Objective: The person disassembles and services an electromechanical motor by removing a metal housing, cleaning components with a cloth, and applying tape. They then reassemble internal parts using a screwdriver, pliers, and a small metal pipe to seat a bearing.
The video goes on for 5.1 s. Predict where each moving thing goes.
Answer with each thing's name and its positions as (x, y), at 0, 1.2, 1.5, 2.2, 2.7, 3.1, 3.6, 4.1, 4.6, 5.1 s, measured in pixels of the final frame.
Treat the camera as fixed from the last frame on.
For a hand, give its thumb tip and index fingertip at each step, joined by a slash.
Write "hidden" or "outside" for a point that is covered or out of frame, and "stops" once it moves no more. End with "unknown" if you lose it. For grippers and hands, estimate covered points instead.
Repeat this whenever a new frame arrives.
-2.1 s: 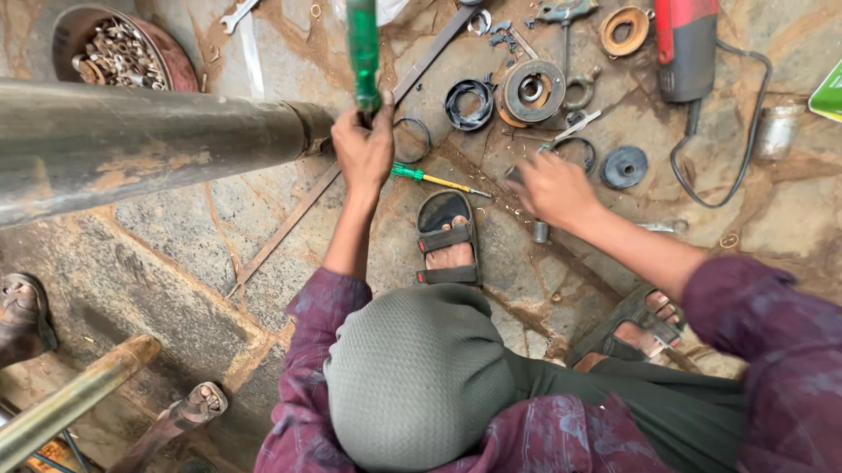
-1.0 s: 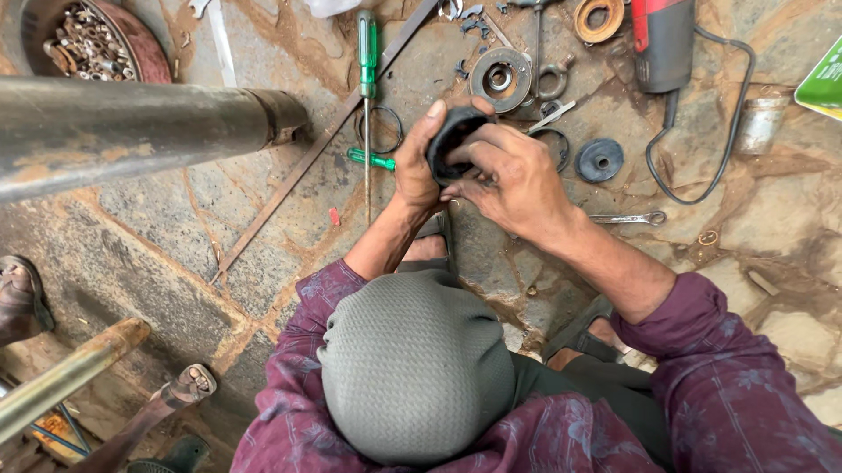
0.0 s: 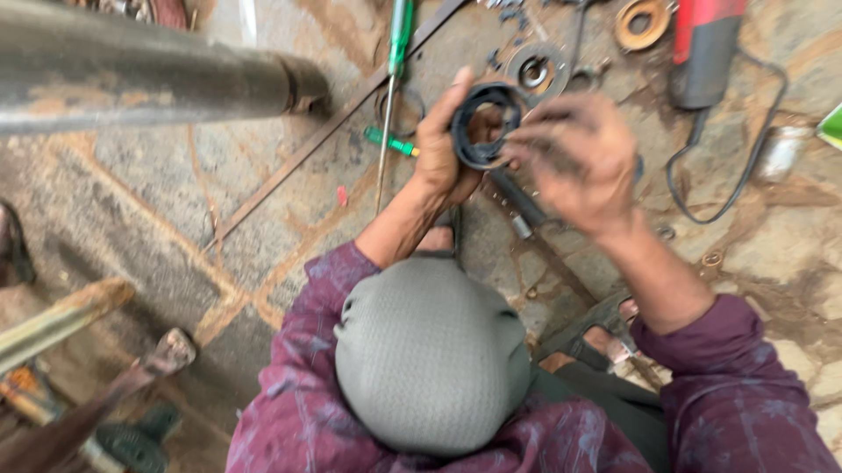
black plastic vaned ring housing: (489, 126) (510, 150) (467, 163) hidden hidden hidden hidden hidden hidden (567, 125)
left hand: (459, 80)/(508, 90) (497, 113)/(527, 122) (460, 113)/(492, 130) (438, 95)/(450, 81) (486, 95)/(489, 65) (604, 111)/(615, 71) outside outside (611, 180)/(647, 161) (597, 76)/(605, 103)
right hand: (498, 166)/(512, 139) (500, 150)/(499, 141) (468, 164)/(468, 144) (286, 157)/(272, 119) (499, 123)/(517, 103) (693, 338)/(700, 346) (703, 340)/(710, 346) (708, 338)/(710, 346) (701, 364)/(707, 375) (668, 337)/(674, 351)

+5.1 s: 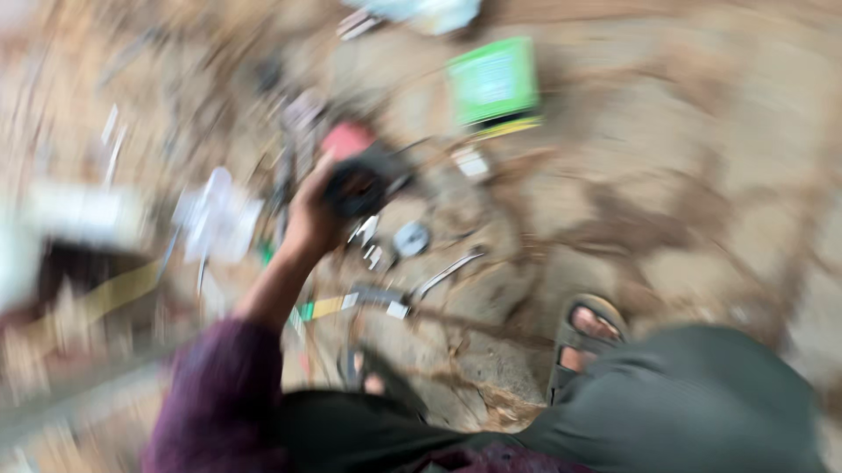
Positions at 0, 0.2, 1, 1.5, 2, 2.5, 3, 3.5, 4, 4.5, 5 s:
black plastic vaned ring housing: (354, 188) (389, 185) (485, 288) (353, 360) (328, 364) (353, 368) (310, 378) (334, 368) (335, 350) (330, 372) (364, 366)
red-handled pliers: hidden hidden (526, 246) (395, 312) (376, 349) (384, 353) (411, 336) (400, 349) (416, 319) (367, 334) (384, 341)
left hand: (326, 155)/(356, 161) (369, 154)/(394, 160) (499, 295)/(491, 259) (349, 350)/(360, 337) (298, 353)/(320, 335) (330, 348)/(353, 339) (283, 372)/(301, 354) (341, 358)/(343, 350) (338, 343)/(337, 336) (305, 358)/(327, 342) (346, 343)/(365, 339)
right hand: (718, 272)/(736, 280) (687, 261)/(707, 270) (533, 275)/(542, 264) (417, 337)/(412, 317) (411, 360)/(387, 366) (416, 349)/(393, 360) (441, 342)/(433, 352) (425, 367)/(417, 357) (432, 343)/(426, 326) (394, 334)/(371, 327) (414, 332)/(385, 339)

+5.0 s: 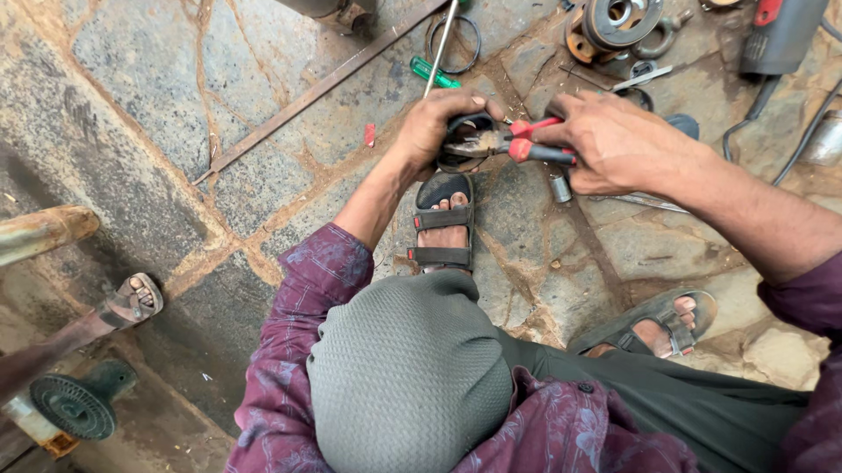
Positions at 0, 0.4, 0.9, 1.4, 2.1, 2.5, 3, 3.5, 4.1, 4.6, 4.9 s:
black plastic vaned ring housing: (467, 141) (435, 92) (432, 71) (402, 73) (453, 86) (435, 75) (448, 99) (428, 91) (443, 94) (430, 87) (420, 86)
red-handled pliers: (518, 141) (505, 138) (497, 133) (527, 131) (524, 135) (495, 163) (493, 170) (523, 140) (506, 154) (525, 172) (522, 155)
left hand: (480, 97)/(497, 113) (454, 64)/(456, 65) (409, 39)/(432, 28) (365, 46)/(400, 27) (465, 53)/(477, 53) (400, 62)/(440, 27) (442, 84)/(450, 67) (411, 48)/(440, 51) (428, 61)/(454, 48) (376, 54)/(434, 42) (377, 52)/(419, 39)
right hand: (570, 168)/(521, 138) (542, 171)/(519, 147) (519, 175)/(515, 173) (560, 187)/(518, 163) (518, 180)/(540, 165) (535, 217)/(480, 179) (530, 223)/(511, 194) (548, 190)/(528, 180) (518, 207)/(510, 185) (524, 215)/(545, 195) (522, 201)/(510, 173)

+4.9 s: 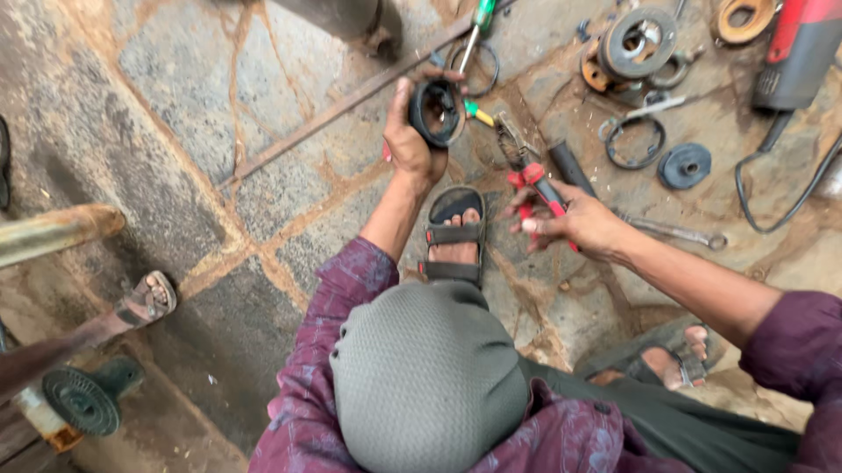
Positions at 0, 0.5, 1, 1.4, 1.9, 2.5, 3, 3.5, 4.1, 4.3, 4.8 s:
black plastic vaned ring housing: (437, 112) (454, 123) (454, 125) (466, 131) (464, 133) (444, 118) (466, 131) (470, 139) (435, 124) (437, 125) (450, 111)
red-handled pliers: (530, 180) (507, 180) (509, 178) (512, 185) (525, 194) (546, 180) (519, 186) (519, 195) (528, 193) (530, 181) (508, 176)
left hand: (399, 79)/(438, 69) (435, 102)/(456, 80) (434, 109)/(453, 87) (462, 123)/(472, 98) (461, 128)/(487, 115) (435, 75)/(472, 93) (462, 92)/(488, 96) (481, 134)/(477, 139) (422, 77)/(471, 96) (420, 78)/(471, 93) (429, 90)/(463, 66)
right hand: (529, 224)/(519, 196) (544, 232)/(495, 198) (551, 234)/(495, 197) (545, 239)/(511, 208) (563, 246)/(553, 224) (572, 223)/(545, 198) (561, 241)/(503, 209) (550, 235)/(527, 211) (541, 230)/(562, 211) (526, 222)/(555, 213) (543, 234)/(494, 196)

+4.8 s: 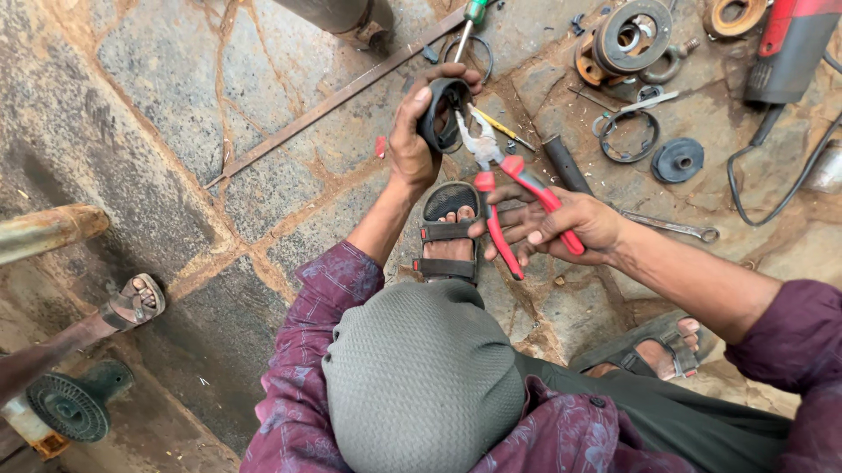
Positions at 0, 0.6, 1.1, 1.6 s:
black plastic vaned ring housing: (445, 114) (458, 129) (448, 116) (424, 111)
red-handled pliers: (503, 180) (505, 183) (532, 164) (521, 202)
left hand: (423, 94)/(457, 69) (442, 113)/(468, 88) (428, 78)/(461, 82) (389, 72)/(451, 67)
right hand: (539, 239)/(488, 200) (537, 248)/(512, 212) (554, 203)/(537, 182) (534, 233)/(536, 220)

